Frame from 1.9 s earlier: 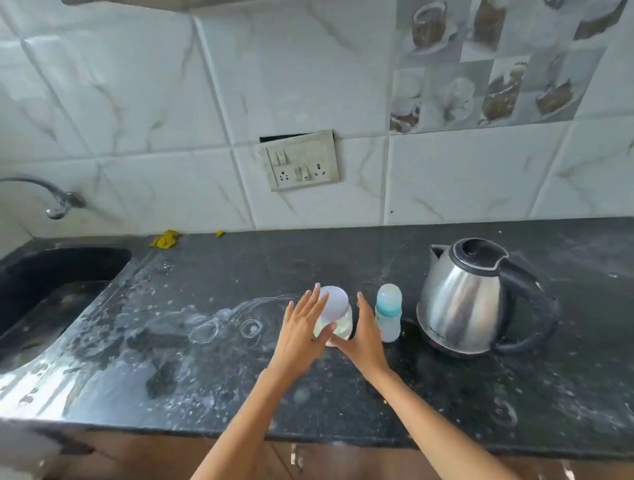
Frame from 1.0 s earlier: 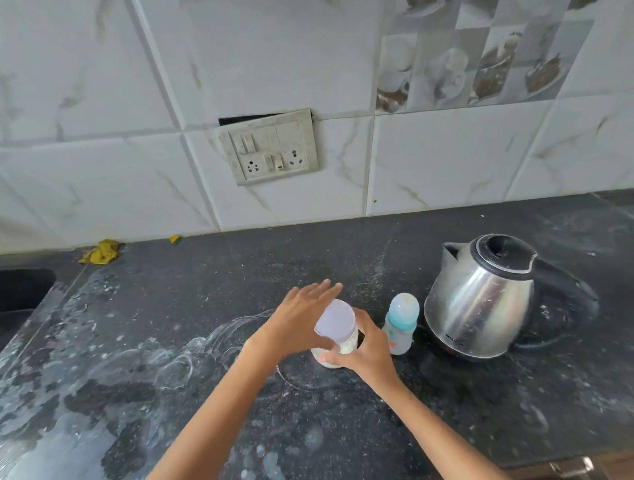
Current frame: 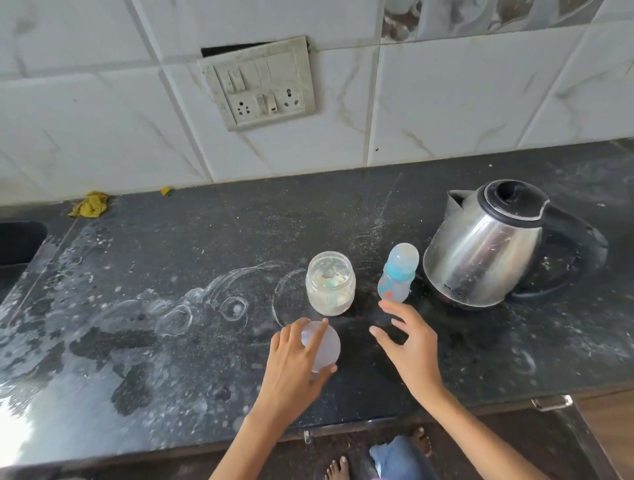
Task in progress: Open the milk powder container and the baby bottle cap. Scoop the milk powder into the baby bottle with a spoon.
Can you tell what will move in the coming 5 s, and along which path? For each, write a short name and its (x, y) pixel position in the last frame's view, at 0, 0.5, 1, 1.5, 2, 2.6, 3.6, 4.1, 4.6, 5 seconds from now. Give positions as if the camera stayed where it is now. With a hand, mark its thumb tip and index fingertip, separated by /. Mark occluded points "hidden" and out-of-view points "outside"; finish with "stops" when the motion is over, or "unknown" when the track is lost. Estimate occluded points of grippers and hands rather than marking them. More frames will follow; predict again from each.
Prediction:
clear milk powder jar: (331, 285) (331, 285) (331, 285) (331, 285) (331, 285) (331, 285) (342, 297) (346, 296) (352, 292) (349, 290)
clear baby bottle: (394, 287) (395, 287) (408, 308) (409, 293) (408, 278) (410, 268) stops
blue and clear bottle cap: (402, 261) (400, 263) (407, 257) (395, 262) (375, 318) (382, 350) stops
left hand: (334, 371)/(325, 324) (384, 326)/(383, 299) (403, 271)/(414, 231) (409, 276)/(409, 240) (385, 329)/(384, 306) (398, 356)/(395, 317) (360, 323)/(345, 270) (362, 321)/(343, 267) (363, 319)/(351, 262) (363, 317)/(350, 261)
right hand: (372, 330)/(380, 303) (379, 286)/(406, 265) (404, 292)/(386, 274) (375, 299)/(399, 274) (373, 296)/(404, 270) (411, 290)/(416, 272) (363, 305)/(348, 304) (366, 295)/(354, 297) (378, 282)/(368, 286) (372, 294)/(360, 300)

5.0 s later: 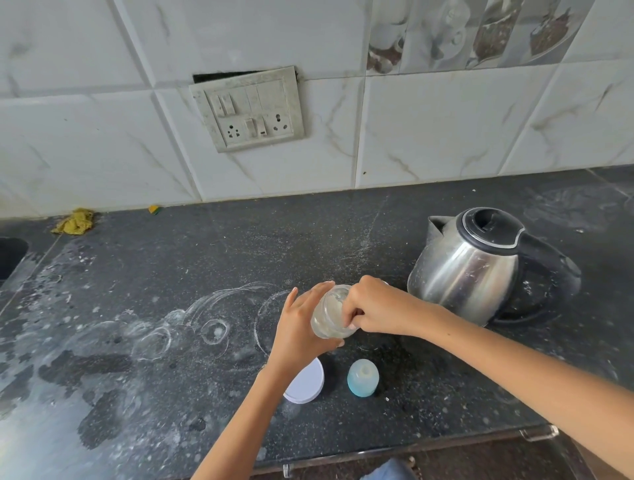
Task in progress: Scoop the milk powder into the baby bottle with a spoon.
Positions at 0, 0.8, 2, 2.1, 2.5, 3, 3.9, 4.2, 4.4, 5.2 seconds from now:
clear milk powder jar: (332, 314) (327, 308) (316, 307) stops
clear baby bottle: (381, 299) (381, 299) (382, 300) (385, 299) (393, 298) (393, 301) (384, 303) (382, 304) (384, 305) (380, 314)
small light blue scoop: hidden (344, 296) (405, 286) (406, 288) (409, 292) (400, 293) (398, 288) (395, 287) (393, 294) (399, 278)
left hand: (345, 342)/(333, 284) (341, 334)/(322, 282) (387, 315)/(364, 279) (388, 314)/(374, 283) (383, 312)/(382, 277) (395, 315)/(385, 283) (387, 321)/(376, 288) (387, 320)/(376, 287) (388, 322)/(377, 289) (378, 327)/(360, 290)
right hand: (354, 318)/(342, 325) (363, 298)/(361, 289) (428, 294)/(429, 290) (429, 296)/(429, 290) (430, 299)/(431, 292) (427, 317)/(415, 307) (421, 289)/(417, 281) (419, 295)/(413, 286) (417, 306)/(408, 301) (422, 287)/(419, 277)

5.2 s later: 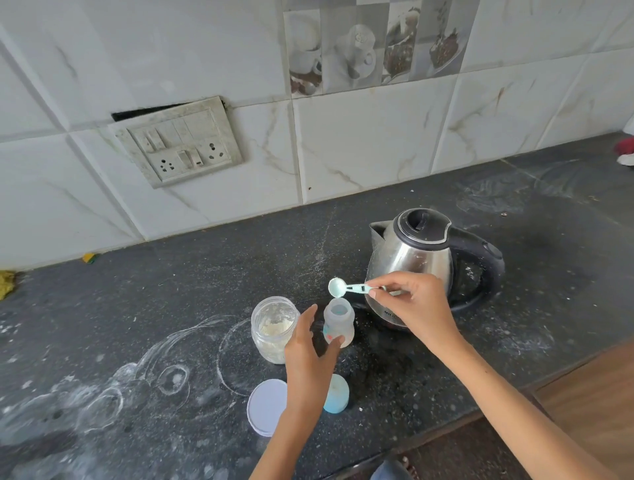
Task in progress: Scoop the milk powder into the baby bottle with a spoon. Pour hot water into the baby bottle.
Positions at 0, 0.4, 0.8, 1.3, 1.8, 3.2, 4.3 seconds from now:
clear baby bottle: (339, 324) (339, 324) (339, 324) (340, 332) (346, 321) (358, 296) (357, 298)
small light blue scoop: (349, 288) (280, 309) (277, 332) (287, 326) hidden hidden hidden
steel electric kettle: (413, 261) (413, 261) (413, 261) (413, 261) (413, 261) (457, 271) (451, 254)
left hand: (340, 339)/(317, 306) (276, 365)/(266, 349) (275, 371)/(271, 359) (342, 352)/(320, 322) (357, 325)/(320, 299) (371, 310)/(350, 281) (368, 315)/(355, 279)
right hand: (372, 293)/(367, 284) (295, 301)/(291, 299) (282, 310)/(276, 317) (346, 313)/(341, 310) (459, 272)/(454, 268) (453, 238)/(433, 209) (419, 231)/(393, 212)

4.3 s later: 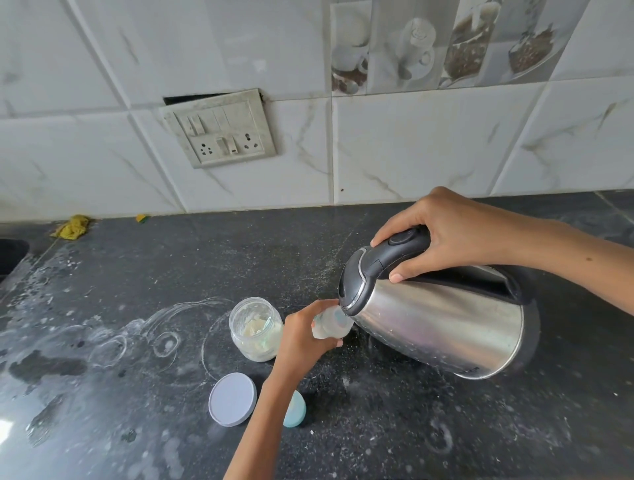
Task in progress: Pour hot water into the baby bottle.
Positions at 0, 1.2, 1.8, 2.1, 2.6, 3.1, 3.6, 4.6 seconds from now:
clear baby bottle: (331, 324) (332, 330) (331, 330) (333, 330) (333, 332) (334, 335) (335, 336) (336, 329)
steel electric kettle: (436, 310) (441, 305) (442, 301) (442, 299) (443, 296) (447, 295) (446, 293) (428, 316)
right hand: (388, 279)/(368, 250) (387, 277)/(368, 251) (385, 274)/(365, 247) (383, 270)/(366, 246) (383, 268)/(369, 247) (387, 268)/(372, 246) (386, 267)/(370, 245) (429, 282)/(416, 244)

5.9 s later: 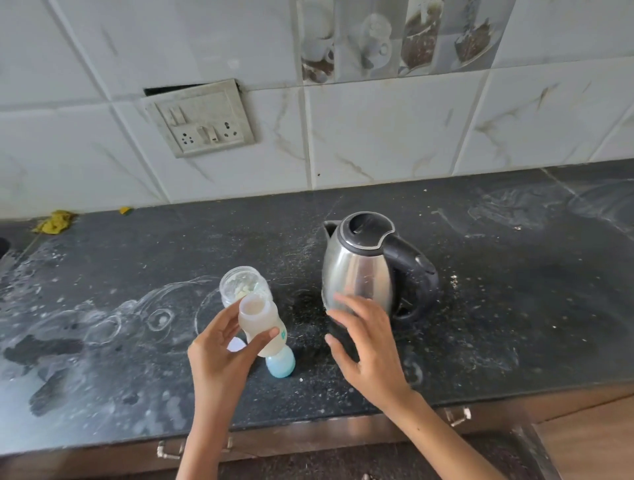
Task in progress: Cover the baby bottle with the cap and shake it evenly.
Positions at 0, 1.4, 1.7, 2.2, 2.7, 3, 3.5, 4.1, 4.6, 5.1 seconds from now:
clear baby bottle: (262, 325) (288, 348) (287, 345) (287, 347) (286, 349) stops
blue and clear bottle cap: (280, 362) (322, 321) (329, 312) (326, 309) (305, 324) (296, 330) stops
left hand: (276, 334)/(253, 300) (297, 351)/(283, 328) (287, 343)/(282, 323) (306, 356)/(284, 323) (302, 361)/(288, 323) (307, 357)/(294, 329) (307, 358)/(296, 332) (308, 360)/(295, 328) (304, 359)/(298, 334) (306, 359)/(299, 337)
right hand: (329, 332)/(331, 308) (315, 326)/(321, 296) (323, 315)/(331, 286) (318, 314)/(326, 285) (295, 334)/(296, 298) (283, 340)/(280, 309) (280, 353)/(275, 322) (282, 353)/(278, 320) (262, 356)/(274, 315) (289, 354)/(275, 329)

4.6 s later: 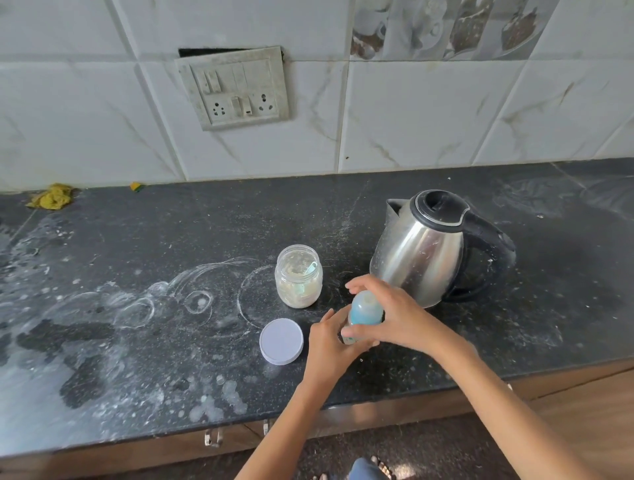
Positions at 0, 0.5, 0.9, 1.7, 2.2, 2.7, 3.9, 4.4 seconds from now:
clear baby bottle: (354, 333) (357, 331) (353, 333) (357, 333) (355, 332) (358, 333) (363, 309) (373, 314)
blue and clear bottle cap: (366, 310) (371, 309) (359, 308) (367, 309) (366, 310) (359, 309) (354, 253) (363, 256)
left hand: (377, 337)/(366, 313) (380, 337)/(366, 316) (376, 339)/(365, 317) (382, 338)/(368, 316) (380, 334)/(366, 318) (380, 337)/(367, 319) (364, 294)/(372, 286) (380, 273)/(372, 260)
right hand: (343, 333)/(346, 293) (370, 331)/(354, 306) (337, 315)/(360, 288) (342, 313)/(368, 292) (358, 332)/(368, 287) (350, 318)/(356, 294) (346, 324)/(371, 285) (352, 319)/(379, 276)

